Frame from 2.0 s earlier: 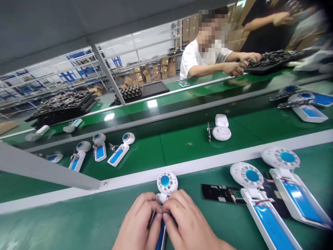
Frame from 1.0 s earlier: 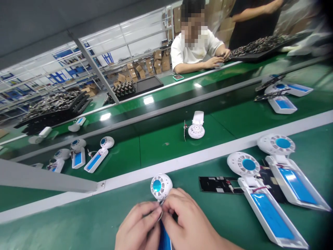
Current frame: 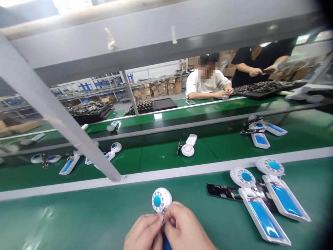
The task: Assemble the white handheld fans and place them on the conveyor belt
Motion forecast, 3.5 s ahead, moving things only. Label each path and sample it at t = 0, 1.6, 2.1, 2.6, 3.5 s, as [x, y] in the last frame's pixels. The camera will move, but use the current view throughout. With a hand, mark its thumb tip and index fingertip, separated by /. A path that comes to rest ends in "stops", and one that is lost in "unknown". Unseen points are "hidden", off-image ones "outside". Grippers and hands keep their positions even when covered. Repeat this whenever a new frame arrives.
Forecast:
white handheld fan with blue battery: [163, 218] [100, 152] stops
white handheld fan with blue battery: [110, 153] [86, 170] [125, 226] [123, 230] [121, 234]
left hand: [155, 228]/[165, 219] [80, 177]/[76, 170] [112, 245]/[116, 229] [98, 231]/[102, 232] [115, 232]/[121, 215]

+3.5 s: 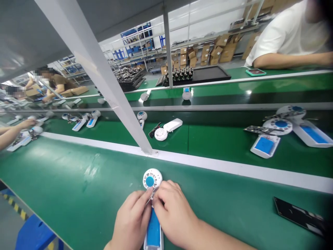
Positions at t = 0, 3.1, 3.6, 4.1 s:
white handheld fan with blue battery: [153, 205] [67, 132] stops
white handheld fan with blue battery: [168, 130] [118, 146] [153, 203] [154, 205]
left hand: [148, 202]/[154, 190] [112, 129]/[111, 131] [149, 172]/[149, 175] [134, 221]/[146, 216]

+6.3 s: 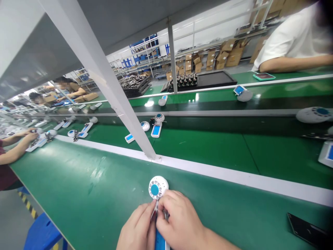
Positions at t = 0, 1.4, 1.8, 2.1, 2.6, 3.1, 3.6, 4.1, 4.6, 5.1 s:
white handheld fan with blue battery: [160, 210] [80, 131] stops
white handheld fan with blue battery: [158, 125] hidden [126, 138] [138, 195] [148, 194] [148, 198] [153, 200] [156, 201] [158, 202] [159, 202]

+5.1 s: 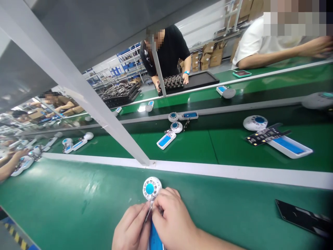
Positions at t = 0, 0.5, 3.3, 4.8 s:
white handheld fan with blue battery: [153, 210] [154, 211] [112, 143] [112, 143]
white handheld fan with blue battery: [170, 135] [170, 135] [111, 204] [277, 243]
left hand: [146, 219]/[154, 206] [147, 217]/[153, 203] [115, 193]/[121, 175] [228, 228]/[226, 200]
right hand: [158, 206]/[160, 215] [157, 207]/[159, 217] [161, 205]/[152, 204] [251, 211]/[246, 220]

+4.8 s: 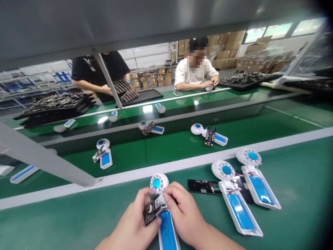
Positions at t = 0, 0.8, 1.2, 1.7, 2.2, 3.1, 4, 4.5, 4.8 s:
white handheld fan with blue battery: [164, 208] [194, 199] [200, 204] [200, 209] [171, 216] [144, 125] stops
white handheld fan with blue battery: [151, 128] [151, 128] [151, 128] [151, 128] [151, 128] hidden [119, 139] [169, 217] [168, 214]
left hand: [156, 217]/[156, 194] [156, 208]/[169, 201] [157, 212]/[170, 201] [157, 212]/[167, 199] [160, 209]/[170, 206] unknown
right hand: [168, 195]/[165, 203] [168, 204]/[168, 215] [169, 205]/[169, 216] [168, 205]/[167, 211] [165, 203]/[164, 212] unknown

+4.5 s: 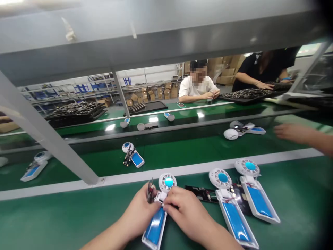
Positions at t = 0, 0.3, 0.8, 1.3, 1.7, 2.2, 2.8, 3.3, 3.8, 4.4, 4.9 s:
white handheld fan with blue battery: [160, 208] [160, 206] [162, 201] [163, 200] [166, 201] [170, 197] [170, 199] [170, 200] [133, 158] stops
white handheld fan with blue battery: [229, 204] [229, 204] [229, 204] [229, 204] [229, 204] [229, 204] [229, 204] [229, 204] [232, 201] [230, 200] [214, 203]
left hand: [160, 202]/[156, 196] [157, 199]/[156, 206] [158, 200]/[157, 205] [159, 201]/[157, 210] [156, 205]/[161, 196] [159, 206]/[168, 195] [156, 206]/[169, 192] [160, 209]/[170, 196] unknown
right hand: [167, 204]/[161, 210] [165, 201]/[160, 208] [165, 202]/[161, 208] [165, 203]/[162, 208] [167, 203]/[165, 209] [167, 203]/[165, 209] [168, 203]/[166, 209] [166, 204]/[164, 208] [248, 192]/[239, 194] [230, 187]/[222, 188] [215, 190]/[211, 195]

